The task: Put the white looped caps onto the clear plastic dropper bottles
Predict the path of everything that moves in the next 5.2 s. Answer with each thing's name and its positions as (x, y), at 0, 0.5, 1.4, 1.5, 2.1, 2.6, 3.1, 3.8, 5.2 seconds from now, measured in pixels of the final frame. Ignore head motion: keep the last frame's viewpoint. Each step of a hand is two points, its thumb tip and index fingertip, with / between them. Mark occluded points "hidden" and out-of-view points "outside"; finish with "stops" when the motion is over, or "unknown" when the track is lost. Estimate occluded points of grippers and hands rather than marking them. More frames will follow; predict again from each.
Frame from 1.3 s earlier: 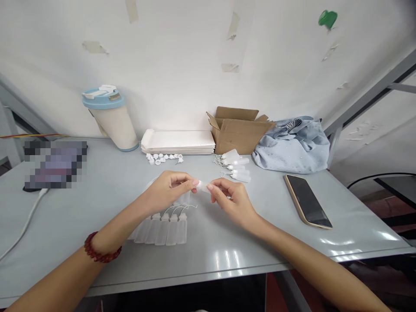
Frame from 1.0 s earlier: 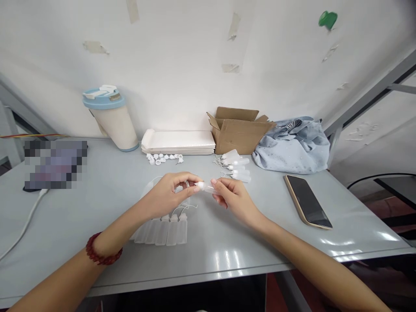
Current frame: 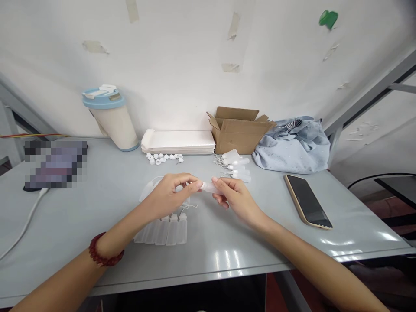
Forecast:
clear plastic dropper bottle: (210, 188) (208, 187) (208, 187) (208, 187) (210, 186) (211, 188) (220, 170) (246, 165) (242, 166)
small white cap: (202, 185) (198, 185) (200, 186) (200, 186) (201, 185) (203, 189) (211, 170) (236, 164) (232, 166)
left hand: (202, 184)/(203, 191) (199, 179)/(191, 198) (203, 186)/(202, 196) (204, 188)/(204, 193) (203, 183)/(200, 202) (204, 187)/(198, 203) (188, 171)/(191, 174) (181, 166)/(186, 165) (179, 170)/(183, 172)
right hand: (212, 177)/(218, 198) (207, 193)/(206, 185) (214, 187)/(207, 187) (214, 186)/(206, 188) (215, 187)/(208, 184) (216, 183)/(209, 190) (224, 168)/(220, 171) (247, 166)/(244, 163) (208, 197)/(188, 196)

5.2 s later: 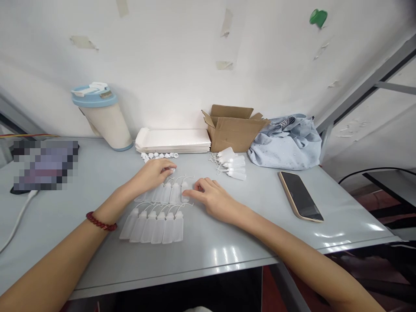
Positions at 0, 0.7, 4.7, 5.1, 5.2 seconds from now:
clear plastic dropper bottle: (186, 192) (201, 176) (207, 189) stops
small white cap: (172, 170) (190, 178) (196, 187) stops
left hand: (174, 169)/(179, 171) (195, 180)/(192, 176) (199, 187)/(200, 188) stops
right hand: (205, 195)/(184, 195) (218, 186)/(203, 182) unknown

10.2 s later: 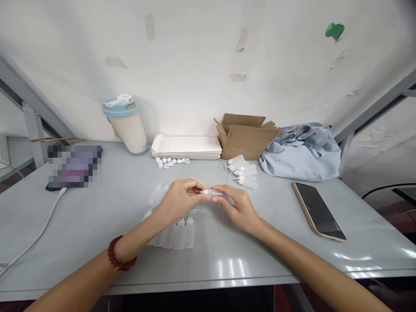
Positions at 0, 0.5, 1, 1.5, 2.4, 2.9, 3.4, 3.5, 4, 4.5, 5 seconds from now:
clear plastic dropper bottle: (216, 194) (219, 193) (218, 192) (219, 193) (217, 198) (220, 198) (221, 195) (228, 183) (246, 179) (245, 179) (251, 184)
small white cap: (206, 192) (210, 192) (210, 191) (211, 192) (210, 197) (212, 197) (214, 194) (220, 182) (236, 176) (236, 178) (241, 183)
small white cap: hidden hidden hidden hidden hidden hidden hidden hidden hidden (163, 169) (189, 178)
left hand: (213, 197)/(209, 195) (211, 191)/(205, 207) (212, 189)/(208, 203) (213, 195)/(214, 198) (213, 193)/(204, 213) (215, 194)/(204, 212) (207, 192)/(198, 202) (192, 179)/(187, 186) (160, 166)/(166, 165) (162, 169)/(164, 169) (192, 179)/(191, 179)
right hand: (215, 197)/(209, 191) (217, 196)/(212, 191) (218, 194)/(211, 194) (219, 192)/(212, 196) (217, 190)/(223, 206) (217, 198)/(212, 201) (220, 187)/(229, 203) (227, 180)/(229, 192) (241, 175)/(238, 172) (241, 180)/(238, 175) (201, 240)/(192, 228)

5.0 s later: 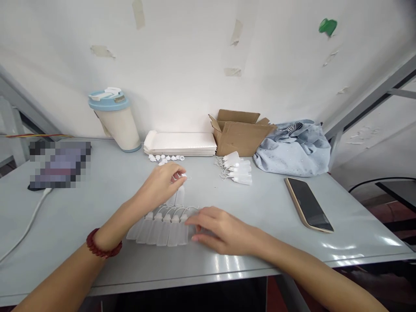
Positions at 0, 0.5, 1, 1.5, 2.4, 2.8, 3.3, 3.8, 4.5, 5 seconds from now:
clear plastic dropper bottle: (183, 231) (191, 226) (205, 198) (204, 195) (213, 193) (210, 194) (212, 193) (211, 195) (212, 193) (216, 193)
small white cap: (183, 175) (190, 179) (188, 176) (197, 186) (202, 188) (201, 190) (203, 190) stops
left hand: (186, 176)/(185, 176) (192, 180)/(192, 181) (193, 177)/(191, 176) (200, 187)/(202, 186) (205, 189)/(203, 187) (204, 190)/(196, 203) (207, 194)/(204, 193) (206, 191)/(198, 208) (206, 190)/(197, 206) (211, 196)/(207, 200)
right hand: (195, 237)/(186, 225) (188, 248)/(188, 235) (203, 211)/(201, 207) (211, 210)/(204, 211) (216, 188)/(215, 191) (215, 188)/(215, 192) (216, 186)/(217, 191) (215, 188)/(216, 194) (215, 186)/(217, 192) (217, 185)/(217, 191)

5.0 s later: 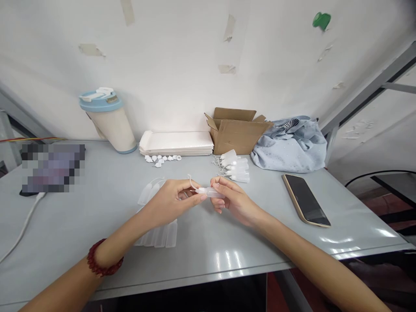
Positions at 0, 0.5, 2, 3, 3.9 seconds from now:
clear plastic dropper bottle: (213, 192) (212, 189) (210, 191) (212, 194) (230, 183)
small white cap: (202, 191) (201, 189) (202, 191) (205, 194) (220, 181)
left hand: (208, 195)/(204, 200) (202, 190)/(198, 207) (203, 194)/(202, 200) (205, 194)/(190, 212) (157, 164)/(160, 165)
right hand: (213, 184)/(215, 190) (209, 191)/(206, 189) (212, 185)/(218, 198) (209, 192)/(207, 201) (226, 177)/(231, 186)

